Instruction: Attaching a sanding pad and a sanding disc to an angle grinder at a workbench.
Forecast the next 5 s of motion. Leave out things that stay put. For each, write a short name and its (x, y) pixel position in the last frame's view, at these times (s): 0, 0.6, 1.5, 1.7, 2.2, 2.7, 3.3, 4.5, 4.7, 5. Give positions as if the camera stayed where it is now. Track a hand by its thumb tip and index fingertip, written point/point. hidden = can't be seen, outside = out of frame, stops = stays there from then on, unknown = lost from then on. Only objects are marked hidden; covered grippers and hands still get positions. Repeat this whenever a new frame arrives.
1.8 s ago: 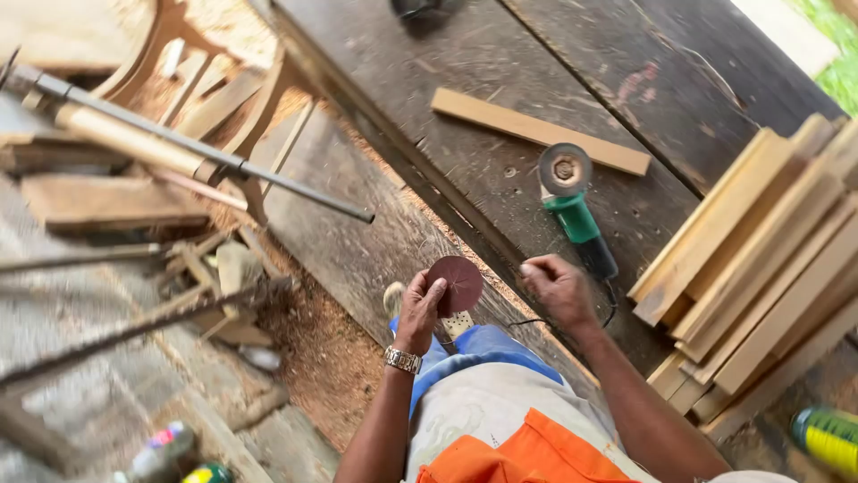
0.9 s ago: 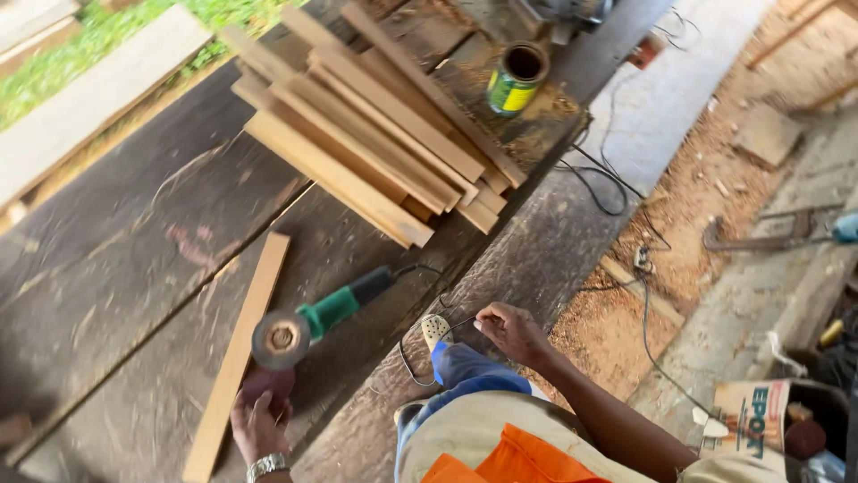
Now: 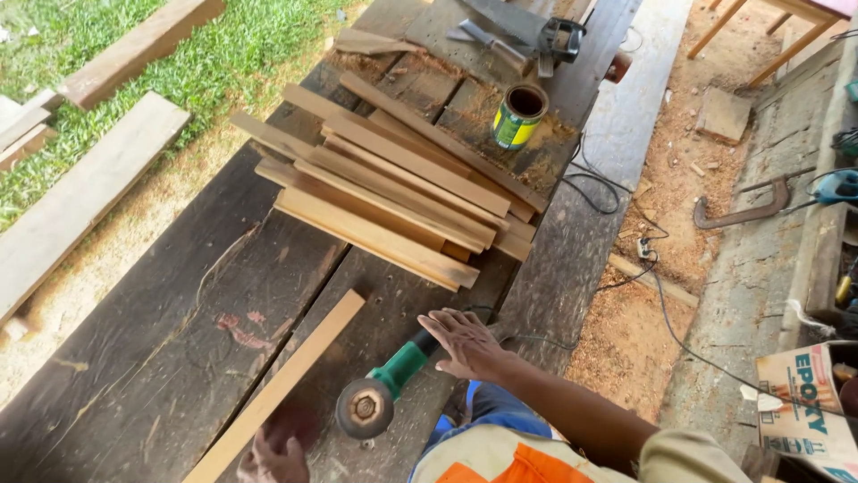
green angle grinder with backing pad: (398, 369) (408, 358) (387, 379) (388, 388) (338, 397) (335, 408) (331, 413) (284, 433) (267, 443) (233, 464)
left hand: (291, 442)/(253, 435) (386, 419)/(361, 401) (415, 371)/(386, 328) (422, 392)/(386, 344) (422, 386)/(384, 354) (424, 390)/(388, 363) (426, 395)/(391, 361) (414, 391)/(379, 362) (382, 390)/(371, 361) (371, 379)/(367, 354)
right hand: (440, 368)/(421, 315) (437, 377)/(434, 343) (459, 317)/(456, 326) (442, 317)/(444, 343) (407, 368)/(425, 316) (405, 360)/(424, 326) (418, 353)/(430, 343) (430, 338)/(427, 347) (391, 373)/(389, 347) (360, 408)/(346, 345)

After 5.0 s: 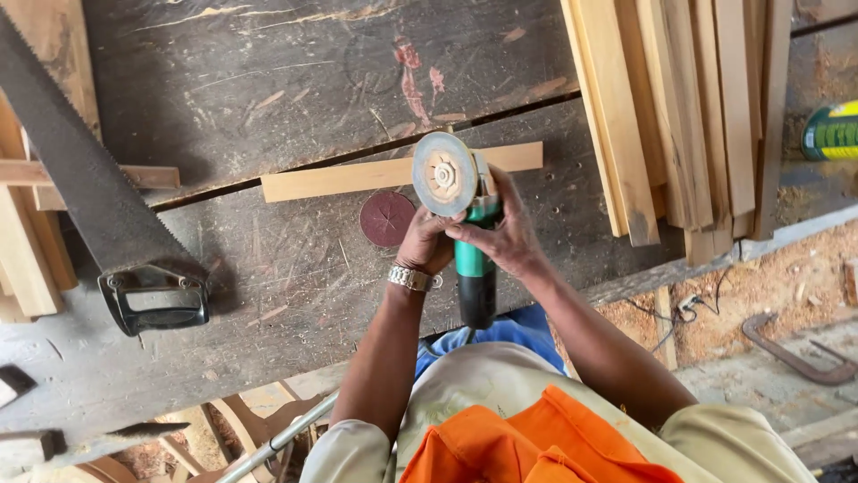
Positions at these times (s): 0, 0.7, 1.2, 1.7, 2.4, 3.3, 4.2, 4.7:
green angle grinder with backing pad: (472, 241) (491, 240) (550, 211) (506, 253) (524, 278) (532, 296) stops
left hand: (459, 213)/(463, 184) (448, 240)/(493, 217) (499, 243)/(482, 196) (409, 186)/(466, 199) (464, 229)/(459, 217) (460, 227)/(482, 205) (486, 209)/(520, 247) (413, 203)/(464, 206)
right hand: (453, 236)/(477, 165) (465, 261)/(491, 176) (548, 191)/(559, 123) (488, 274)/(489, 208) (504, 285)/(503, 234) (526, 244)/(511, 261) (541, 268)/(522, 284) (553, 266)/(541, 285)

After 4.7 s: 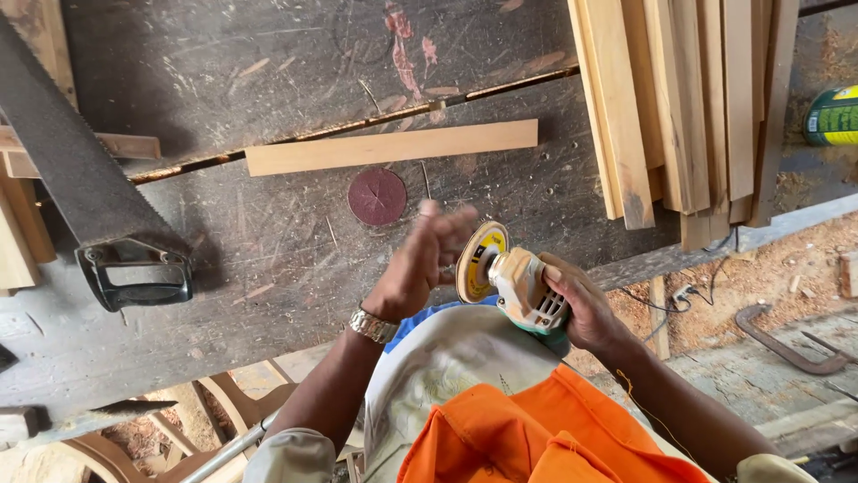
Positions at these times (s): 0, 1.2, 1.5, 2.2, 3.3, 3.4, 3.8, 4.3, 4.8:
green angle grinder with backing pad: (535, 303) (527, 322) (533, 304) (530, 300) (537, 298) (532, 296) (534, 290) (519, 294) (482, 280)
left hand: (412, 203)/(463, 205) (471, 267)/(485, 235) (412, 199)/(462, 184) (435, 200)/(480, 210) (425, 209)/(458, 195) (445, 215)/(483, 204) (456, 207)/(510, 209) (481, 221)/(518, 208) (461, 215)/(484, 215)
right hand: (553, 269)/(540, 287) (540, 295)/(519, 294) (527, 300)/(534, 281) (536, 281)/(534, 280) (529, 287)/(536, 275) (530, 284)/(532, 271) (553, 256)/(533, 271) (527, 282)/(509, 260) (487, 276)/(486, 252)

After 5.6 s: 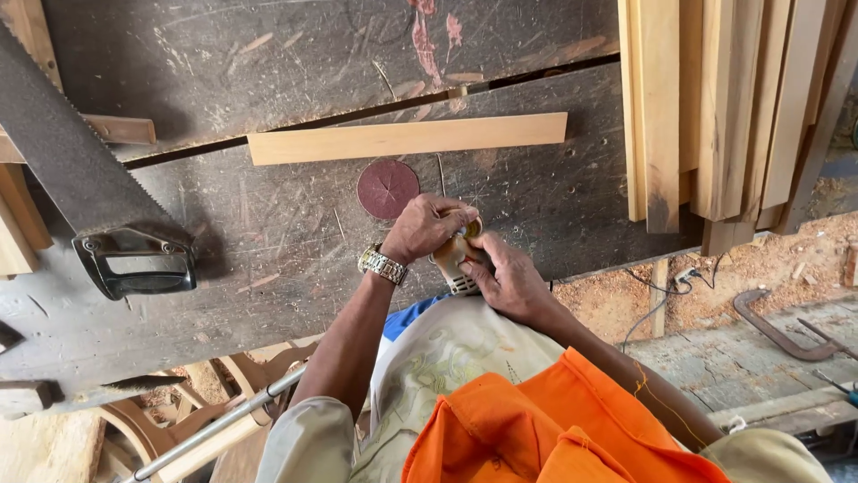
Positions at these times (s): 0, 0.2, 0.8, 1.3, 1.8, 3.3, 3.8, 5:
green angle grinder with backing pad: (464, 267) (464, 269) (471, 265) (467, 264) (466, 266) (478, 268) (486, 266) (525, 227)
left hand: (470, 216)/(470, 214) (469, 214)/(467, 213) (488, 201)/(479, 213) (492, 223)/(450, 224) (479, 225)/(461, 241) (445, 200)/(471, 207) (481, 205)/(474, 223) (546, 254)/(511, 171)
right hand: (465, 265)/(469, 246) (465, 266)/(474, 245) (477, 262)/(474, 242) (474, 260)/(474, 237) (467, 274)/(473, 256) (485, 268)/(488, 254) (495, 262)/(496, 250) (650, 184)/(570, 168)

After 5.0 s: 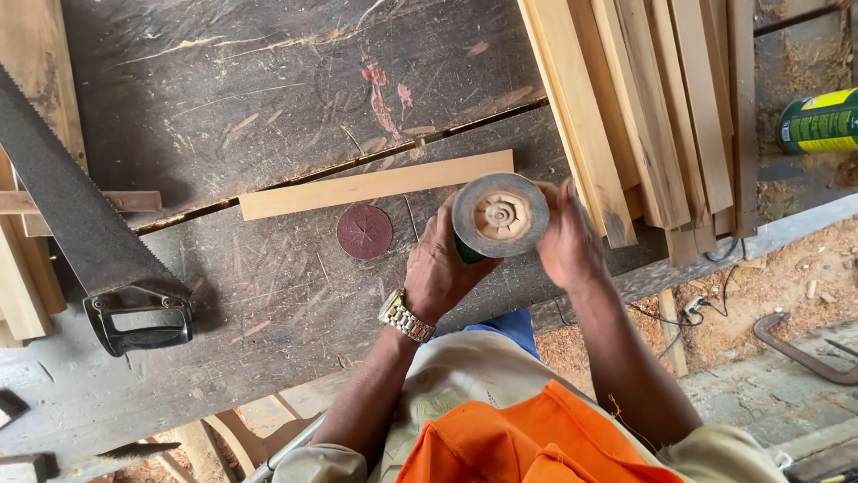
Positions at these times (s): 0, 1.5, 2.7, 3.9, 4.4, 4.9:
green angle grinder with backing pad: (483, 237) (462, 241) (463, 242) (469, 242) (466, 233) (477, 233)
left hand: (505, 259)/(464, 192) (492, 238)/(486, 188) (494, 235)/(491, 188) (497, 233)/(494, 186) stops
right hand: (574, 187)/(514, 185) (533, 192)/(520, 207) (549, 191)/(511, 221) (558, 195)/(523, 217) (548, 195)/(535, 198) (549, 197)/(529, 206)

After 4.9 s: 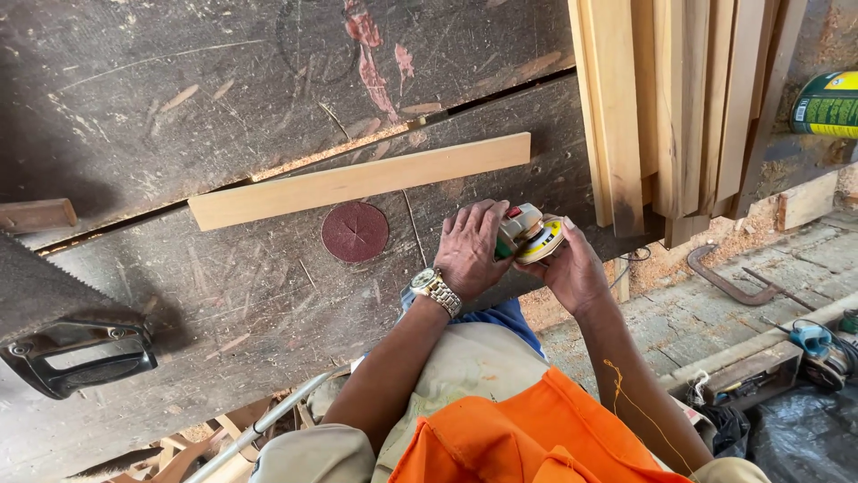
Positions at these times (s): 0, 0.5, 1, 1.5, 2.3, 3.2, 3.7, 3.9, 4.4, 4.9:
green angle grinder with backing pad: (483, 251) (480, 249) (482, 252) (484, 250) (488, 251) (486, 247) (486, 246) (489, 243) (460, 286) (453, 337)
left hand: (511, 259)/(505, 203) (511, 259)/(512, 204) (512, 258)/(513, 206) (512, 258)/(516, 205) (515, 258)/(517, 206) (515, 256)/(515, 204) (516, 257)/(513, 206) (519, 238)/(509, 213) (499, 274)/(527, 229) (477, 364)/(501, 310)
right hand: (571, 220)/(541, 218) (582, 216)/(522, 228) (566, 236)/(556, 213) (590, 212)/(530, 220) (583, 214)/(539, 221) (571, 223)/(558, 214) (573, 214)/(538, 215) (566, 231)/(552, 212) (565, 260)/(524, 216) (503, 266)/(452, 265)

